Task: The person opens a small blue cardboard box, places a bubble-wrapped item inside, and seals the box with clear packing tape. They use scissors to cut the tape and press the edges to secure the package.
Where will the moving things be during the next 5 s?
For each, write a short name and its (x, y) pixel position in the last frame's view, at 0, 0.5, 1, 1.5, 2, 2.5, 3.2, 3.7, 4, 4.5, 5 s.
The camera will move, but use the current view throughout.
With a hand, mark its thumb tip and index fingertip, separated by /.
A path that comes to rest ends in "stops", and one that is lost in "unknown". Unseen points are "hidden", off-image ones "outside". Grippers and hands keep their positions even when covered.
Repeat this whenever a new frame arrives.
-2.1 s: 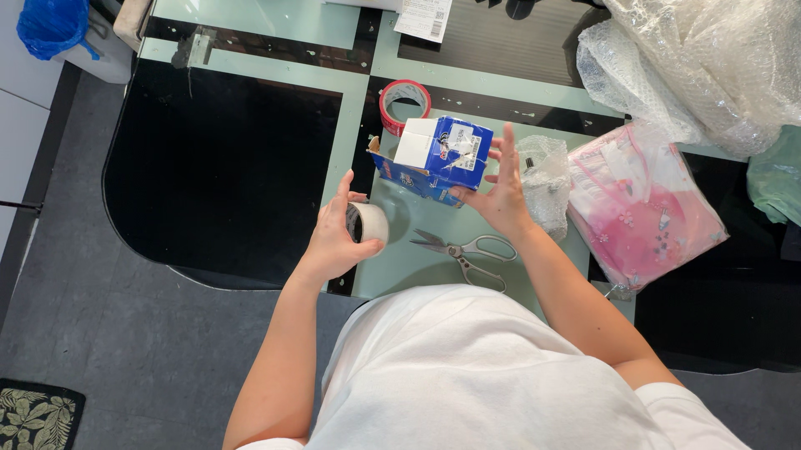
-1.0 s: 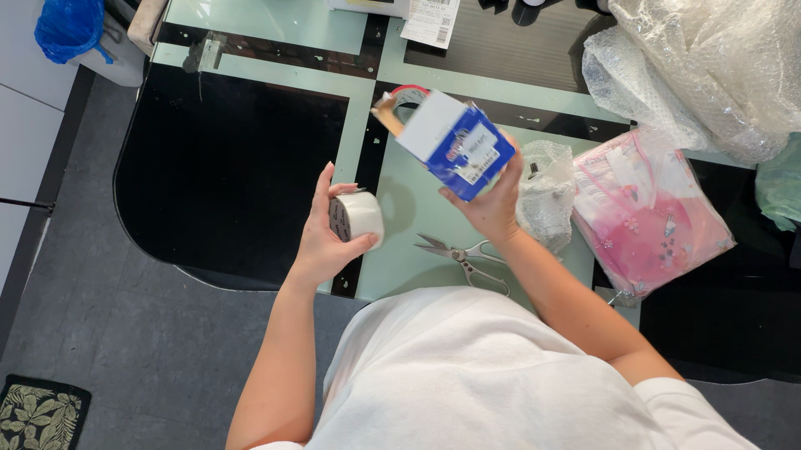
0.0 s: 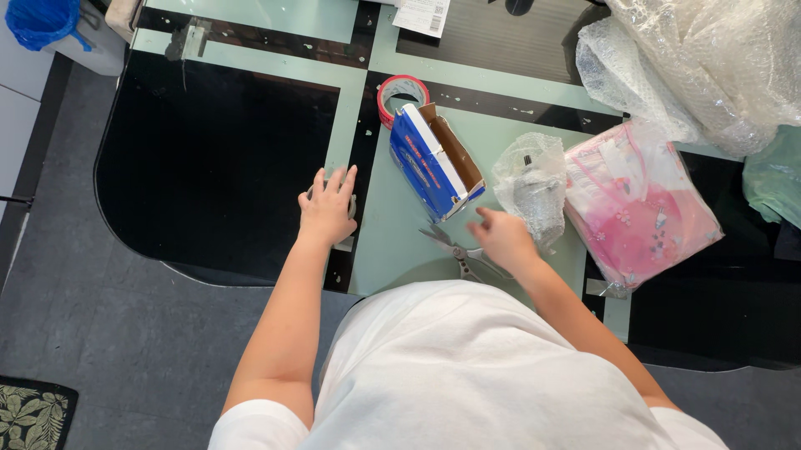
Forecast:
small blue cardboard box: (434, 162) (434, 162) (434, 162) (434, 162) (434, 162) (434, 162) (434, 162) (434, 162) (438, 163) (437, 164) (431, 187)
bubble-wrapped metal part: (533, 188) (527, 182) (557, 219) (498, 188) (509, 199) (512, 202) (522, 199) (540, 207) (538, 194) (565, 131) (436, 139)
left hand: (348, 223)/(353, 166) (479, 194)/(486, 170) (534, 218)/(515, 195) (457, 164)/(504, 171) (464, 176)/(501, 162) (460, 161)/(516, 163) (486, 142)/(524, 155) (528, 143)/(504, 112) (413, 115)/(400, 97) (377, 151)/(383, 138) (382, 157)/(390, 142)
right hand: (470, 224)/(483, 202) (516, 208)/(560, 176) (570, 209)/(543, 194) (502, 205)/(533, 177) (631, 137)/(634, 108) (526, 141)/(537, 128) (562, 204)/(571, 159) (546, 203)/(530, 169) (557, 195)/(530, 175) (576, 175)/(562, 123) (445, 180)/(434, 109)

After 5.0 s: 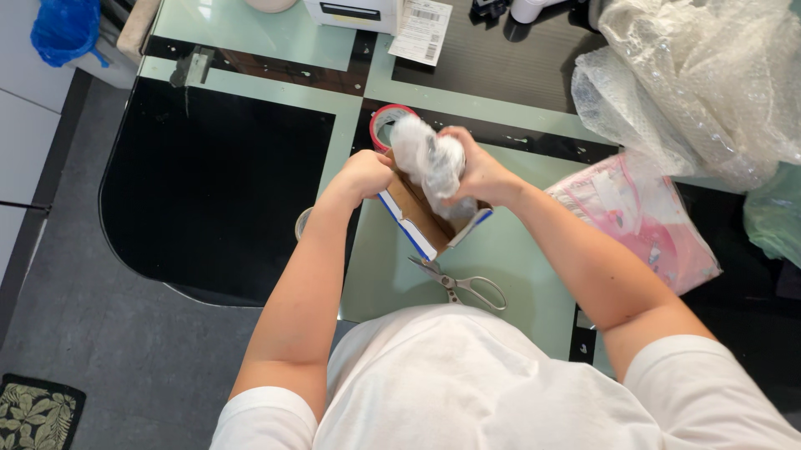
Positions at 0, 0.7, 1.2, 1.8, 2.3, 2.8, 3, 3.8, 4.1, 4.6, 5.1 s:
small blue cardboard box: (428, 212) (460, 215) (471, 224) (482, 221) (482, 224) (494, 215) (498, 216) (494, 226) (497, 217) (493, 214) (494, 208)
bubble-wrapped metal part: (434, 165) (471, 214) (481, 219) (484, 223) (485, 222) (484, 216) (484, 214) (483, 203) (483, 203) hidden hidden
left hand: (383, 178)/(392, 163) (417, 181)/(417, 162) (410, 205)/(430, 198) (451, 178)/(450, 177) (439, 181)/(435, 182) (424, 201)/(435, 178) (435, 226)/(441, 178) (451, 258)/(449, 231) (463, 233)/(464, 181) (456, 180)/(455, 170) (458, 172)/(466, 176)
right hand: (443, 204)/(434, 135) (476, 229)/(446, 186) (480, 232)/(458, 187) (482, 235)/(458, 192) (479, 234)/(463, 197) (544, 240)/(554, 216) (526, 229)/(533, 209) (493, 216)/(524, 176) (496, 218)/(525, 190) (518, 193)/(520, 188) (513, 185)/(516, 182)

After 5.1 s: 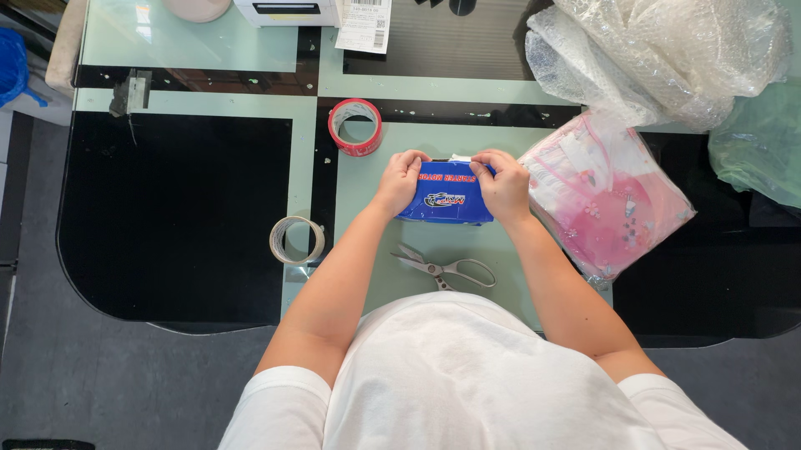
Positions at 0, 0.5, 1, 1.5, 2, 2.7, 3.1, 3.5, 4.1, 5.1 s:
small blue cardboard box: (447, 191) (447, 191) (443, 191) (443, 194) (444, 202) (434, 219) stops
left hand: (418, 158)/(427, 161) (426, 164)/(426, 162) (426, 164)/(428, 162) (420, 162)/(409, 133) (423, 181)/(394, 186) (422, 254)/(384, 183) (422, 252)/(386, 182) (422, 252)/(378, 182) (428, 249)/(370, 189) (429, 248)/(379, 186)
right hand: (473, 163)/(476, 160) (473, 162)/(474, 161) (469, 167)/(472, 160) (474, 169)/(483, 152) (459, 187)/(474, 179) (421, 242)/(419, 216) (413, 236)/(393, 212) (410, 236)/(393, 224) (404, 238)/(391, 226) (394, 237)/(391, 235)

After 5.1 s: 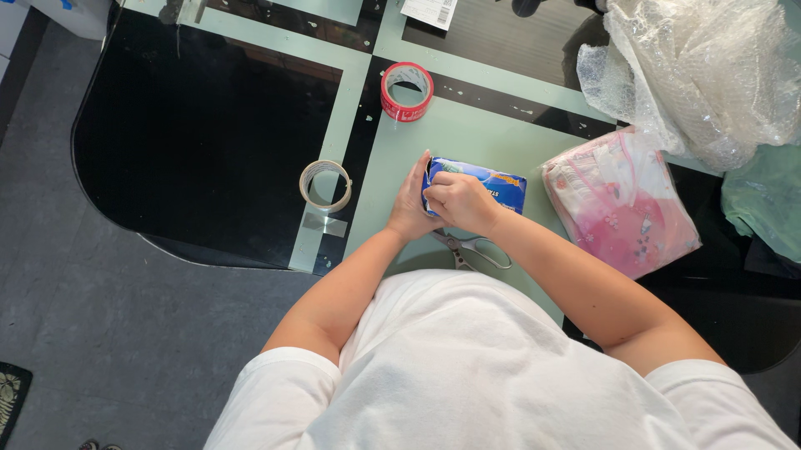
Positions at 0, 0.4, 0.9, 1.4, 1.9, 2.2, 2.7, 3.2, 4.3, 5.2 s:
small blue cardboard box: (474, 190) (481, 188) (485, 190) (487, 189) (486, 187) (479, 179) (455, 173) (453, 175) (466, 198) (463, 199)
left hand: (456, 224)/(424, 152) (455, 213)/(434, 156) (456, 217)/(438, 156) (456, 213)/(430, 151) (454, 213)/(428, 152) (458, 195)/(421, 140) (444, 171)/(422, 139) (442, 169)/(426, 142) (456, 188)/(428, 158) (327, 206)/(276, 191)
right hand: (432, 202)/(429, 199) (440, 202)/(432, 198) (453, 219)/(449, 212) (452, 214)/(458, 183) (495, 221)/(517, 166) (478, 218)/(490, 177) (454, 220)/(452, 185) (456, 223)/(449, 191) (441, 160)/(438, 150) (468, 145)/(467, 134)

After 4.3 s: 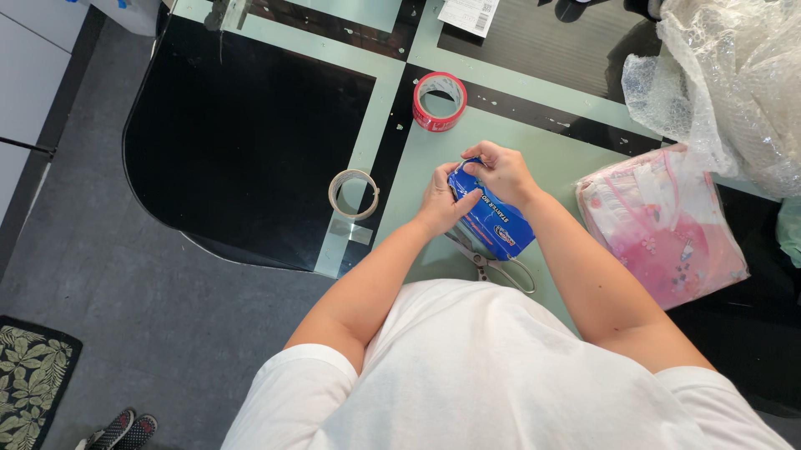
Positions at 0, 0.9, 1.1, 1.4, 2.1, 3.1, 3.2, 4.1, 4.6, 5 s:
roll of clear packing tape: (353, 195) (354, 192) (378, 182) (393, 168) (450, 193) (496, 203) (481, 194) (509, 197) (515, 206) (519, 217)
left hand: (481, 195)/(454, 163) (350, 207)/(302, 189) (356, 193)/(309, 162) (375, 180)/(322, 143) (437, 209)/(400, 169) (471, 176)/(469, 178) (458, 158)/(456, 163) (459, 170)/(451, 168) (473, 167)/(471, 142) (474, 233)/(498, 173)
right hand: (467, 165)/(465, 155) (496, 153)/(496, 141) (479, 166)/(477, 151) (459, 182)/(460, 155) (484, 176)/(483, 170) (496, 210)/(500, 190) (491, 213)/(497, 203) (520, 185)/(519, 191) (528, 194)/(526, 199) (530, 204)/(526, 208)

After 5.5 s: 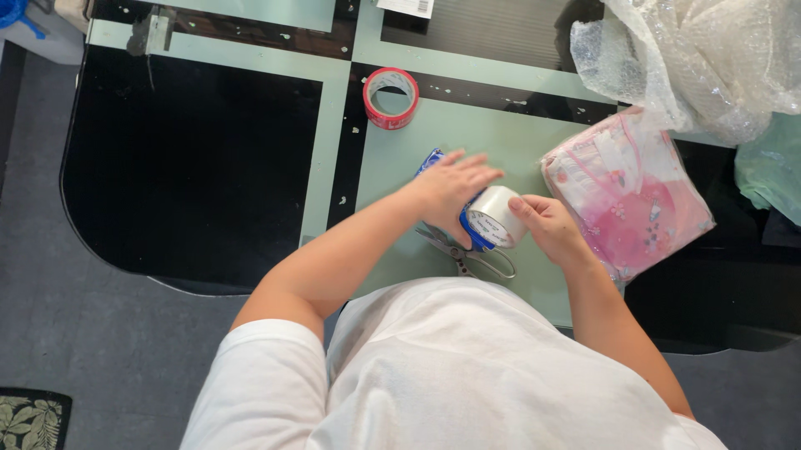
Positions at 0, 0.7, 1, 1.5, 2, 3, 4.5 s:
small blue cardboard box: (458, 202) (468, 201) (467, 201) (469, 201) (467, 201) (459, 193) (423, 168)
roll of clear packing tape: (497, 216) (529, 242) (532, 241) (529, 244) (527, 245) (515, 243) (487, 155)
left hand: (462, 248)/(497, 170) (469, 228)/(500, 167) (467, 216)/(499, 171) (464, 253)/(501, 189) (464, 248)/(498, 177) (471, 240)/(523, 207) (402, 205)/(407, 135)
right hand: (514, 203)/(504, 214) (530, 225)/(530, 237) (530, 225)/(534, 239) (525, 229)/(530, 243) (521, 230)/(530, 241) (508, 224)/(507, 233) (469, 124)/(494, 144)

